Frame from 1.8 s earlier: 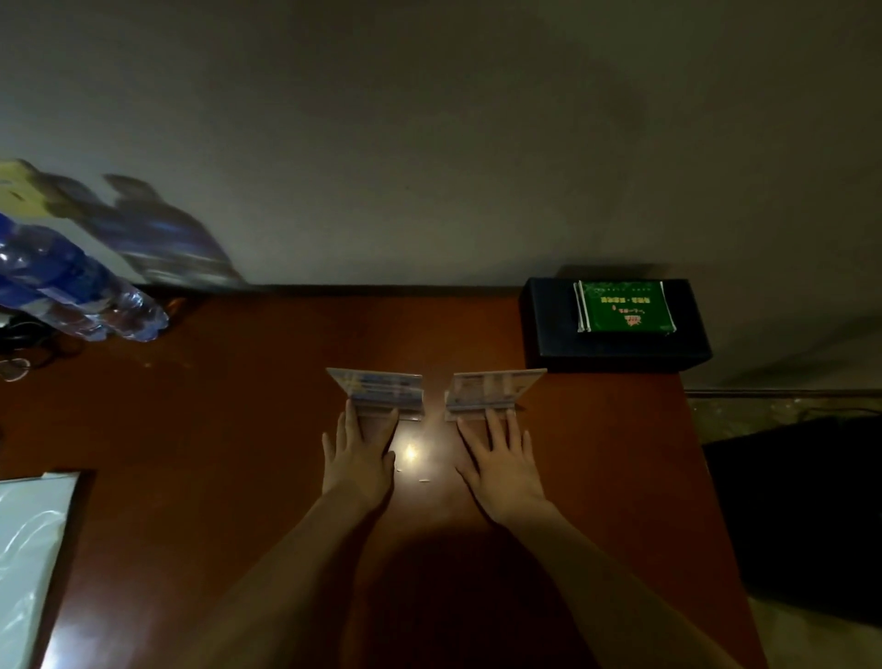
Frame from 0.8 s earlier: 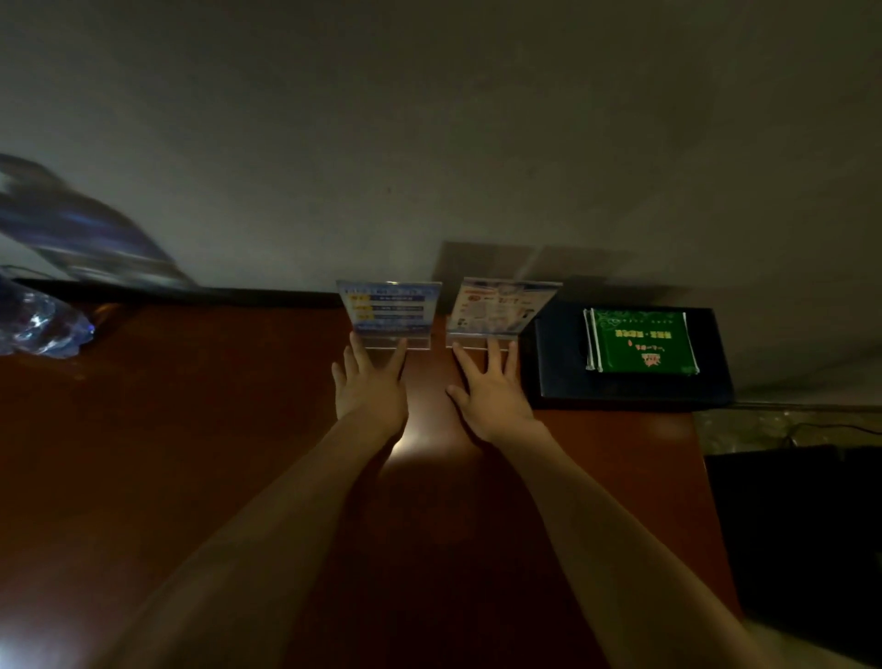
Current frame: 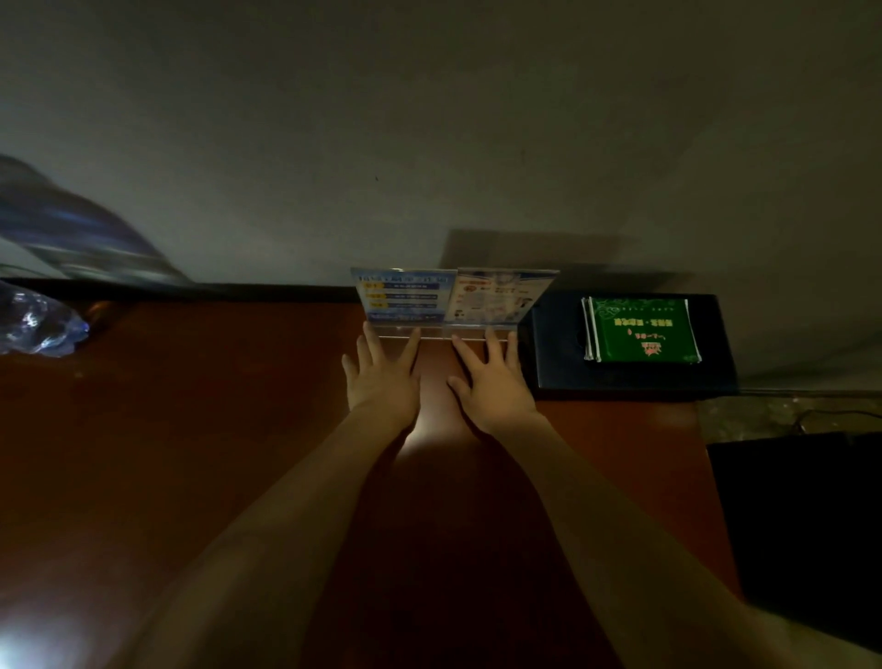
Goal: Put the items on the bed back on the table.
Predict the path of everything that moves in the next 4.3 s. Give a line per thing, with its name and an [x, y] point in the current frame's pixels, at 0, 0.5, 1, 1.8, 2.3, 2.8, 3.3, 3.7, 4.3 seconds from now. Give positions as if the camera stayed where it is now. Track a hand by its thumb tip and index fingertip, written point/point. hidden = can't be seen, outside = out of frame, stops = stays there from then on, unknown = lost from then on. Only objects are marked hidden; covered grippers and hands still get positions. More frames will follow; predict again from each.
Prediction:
left hand: [417, 364]/[412, 317] [387, 397]/[379, 384] [432, 602]/[422, 600] unknown
right hand: [450, 370]/[457, 326] [460, 408]/[459, 368] [576, 654]/[573, 597] unknown

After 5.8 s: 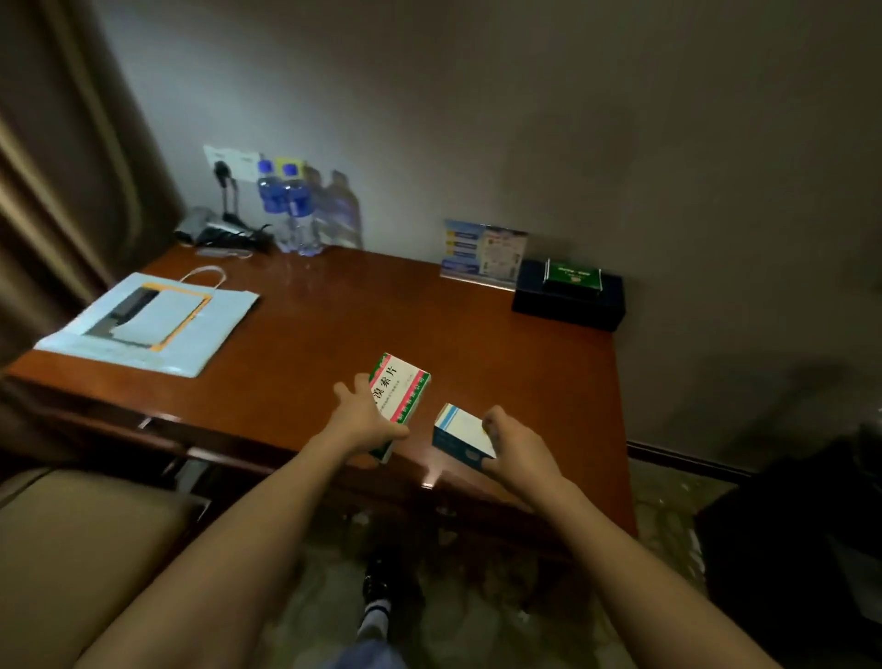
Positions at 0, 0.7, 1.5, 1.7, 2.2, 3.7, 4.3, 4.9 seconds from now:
white medicine box with red and green border: [395, 395] [429, 298] [467, 290] [464, 289] [471, 285] [491, 267] stops
white and blue medicine box: [464, 436] [459, 337] [467, 307] [467, 308] [471, 301] [492, 286] stops
left hand: [405, 431]/[370, 376] [427, 322]/[422, 288] [450, 294]/[455, 287] [443, 309]/[442, 283] [454, 313]/[450, 287] [453, 308]/[455, 306] [521, 399]/[527, 400] unknown
right hand: [477, 458]/[480, 423] [470, 352]/[476, 335] [478, 317]/[480, 300] [476, 315]/[490, 297] [480, 311]/[489, 297] [500, 315]/[502, 319] [571, 453]/[574, 458] unknown

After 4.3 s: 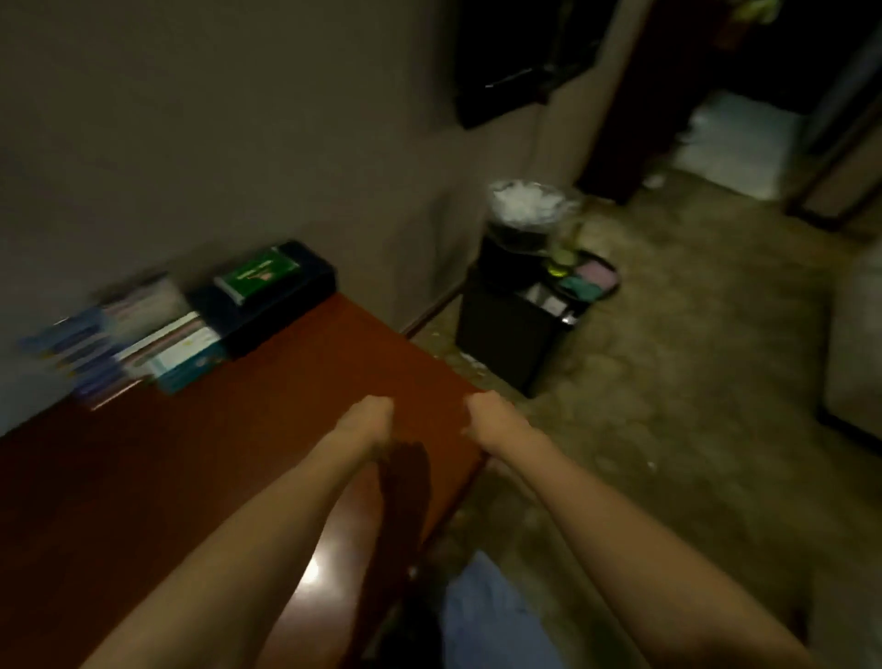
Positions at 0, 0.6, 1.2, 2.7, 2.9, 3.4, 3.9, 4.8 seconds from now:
small jar with gold lid: hidden hidden hidden outside outside hidden outside [201, 499]
bunch of green and yellow sachets: hidden outside outside outside outside hidden outside [296, 458]
left hand: [384, 431]/[389, 425] outside outside outside outside unknown
right hand: [465, 423]/[465, 422] outside outside outside outside unknown

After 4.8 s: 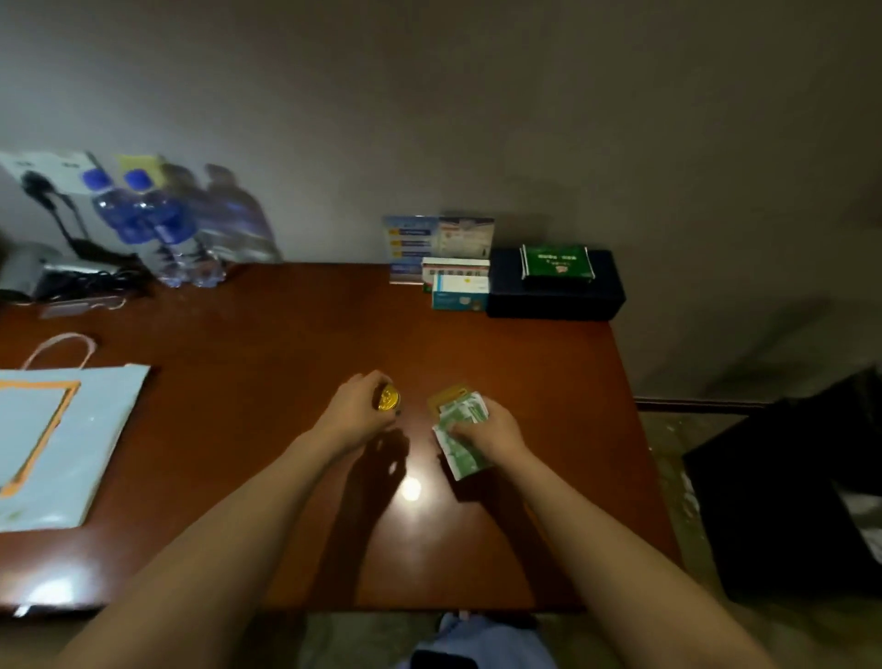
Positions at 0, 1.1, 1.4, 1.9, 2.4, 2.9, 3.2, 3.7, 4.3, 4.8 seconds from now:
small jar with gold lid: [387, 399] [422, 290] stops
bunch of green and yellow sachets: [462, 430] [456, 344] [444, 328] [395, 315] [394, 326] [385, 305] [388, 301] [396, 295] stops
left hand: [396, 413]/[390, 381] [416, 301]/[416, 285] [420, 339]/[423, 317] [386, 327]/[389, 309] [379, 334]/[383, 318] [376, 314]/[367, 302] [378, 306]/[370, 303] [384, 303]/[381, 296] [368, 305]/[366, 301] [410, 378]/[402, 371]
right hand: [451, 427]/[458, 412] [446, 343]/[455, 342] [438, 336]/[443, 328] [393, 324]/[398, 297] [411, 337]/[414, 315] [398, 314]/[396, 318] [400, 311]/[397, 314] [408, 305]/[408, 308] [415, 318]/[415, 319] [482, 386]/[484, 378]

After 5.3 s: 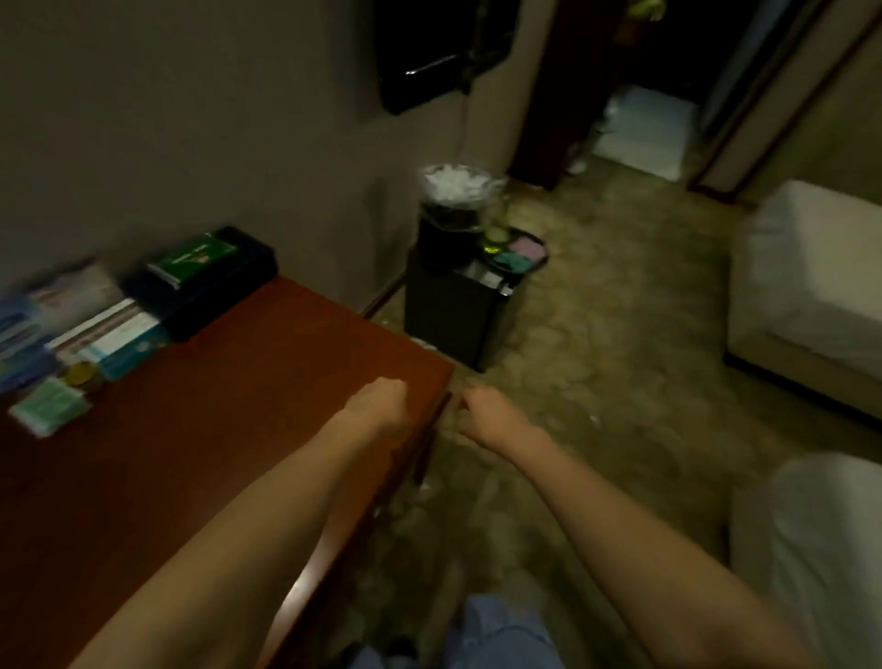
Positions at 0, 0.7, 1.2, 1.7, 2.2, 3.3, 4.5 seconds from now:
left hand: [412, 415]/[409, 409] outside outside outside outside outside outside
right hand: [456, 419]/[460, 410] outside outside outside outside outside outside

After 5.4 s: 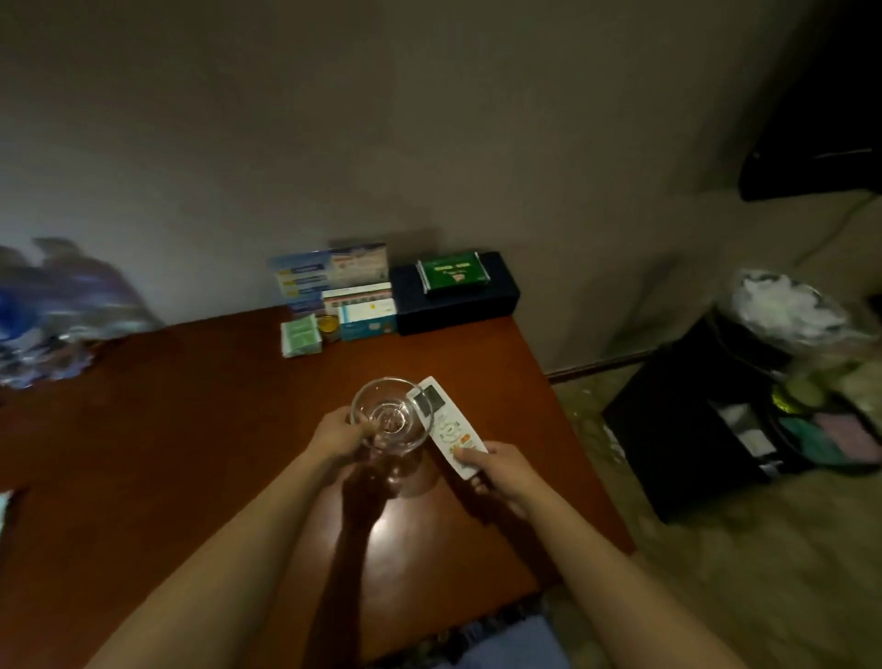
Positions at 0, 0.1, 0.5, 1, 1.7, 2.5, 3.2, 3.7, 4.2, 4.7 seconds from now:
clear glass ashtray: [391, 417] [416, 412] [430, 398] [446, 382] [453, 363] [459, 347] [462, 339] [462, 339] hidden hidden
white remote control: [449, 426] [477, 418] [497, 392] [494, 386] [515, 348] [516, 349] [516, 349] [516, 349] [516, 349] hidden
left hand: [372, 428]/[371, 427] [399, 421]/[396, 419] [415, 407]/[416, 408] [430, 391]/[430, 391] [438, 372]/[438, 370] [442, 369]/[443, 360] [445, 354]/[438, 358] [453, 464]/[432, 460] outside unknown
right hand: [452, 454]/[455, 459] [480, 441]/[481, 443] [501, 410]/[502, 416] [495, 411]/[518, 404] [509, 364]/[535, 358] [486, 351]/[485, 359] [497, 351]/[495, 358] [515, 488]/[515, 493] outside unknown

